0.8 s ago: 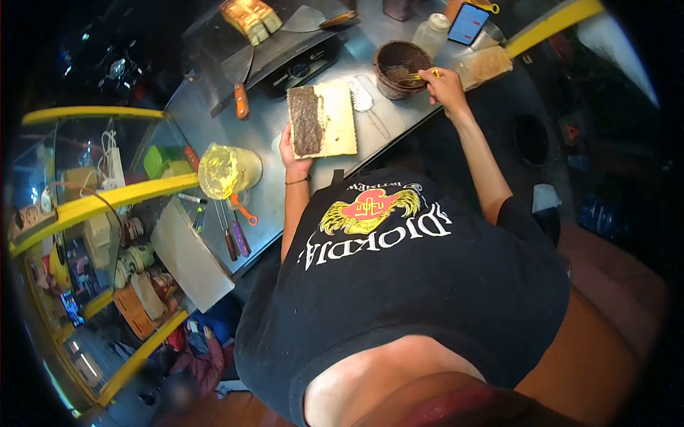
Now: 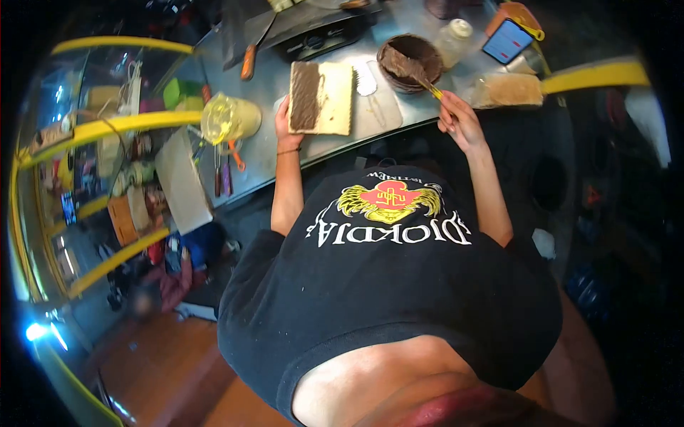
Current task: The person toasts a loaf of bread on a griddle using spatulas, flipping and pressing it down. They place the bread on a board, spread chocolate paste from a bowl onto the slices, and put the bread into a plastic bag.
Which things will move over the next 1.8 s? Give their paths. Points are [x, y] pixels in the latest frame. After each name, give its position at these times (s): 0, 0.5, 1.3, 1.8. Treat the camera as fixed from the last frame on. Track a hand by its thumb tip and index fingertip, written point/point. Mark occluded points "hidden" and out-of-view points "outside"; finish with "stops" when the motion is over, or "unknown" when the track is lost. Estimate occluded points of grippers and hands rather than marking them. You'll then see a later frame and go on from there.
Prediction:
yellow-handled spreading knife: [419, 78] [331, 147] [331, 112] [330, 89]
right hand: [446, 96]/[438, 93] [358, 160]/[353, 149] [354, 112]/[348, 106] [356, 87]/[354, 80]

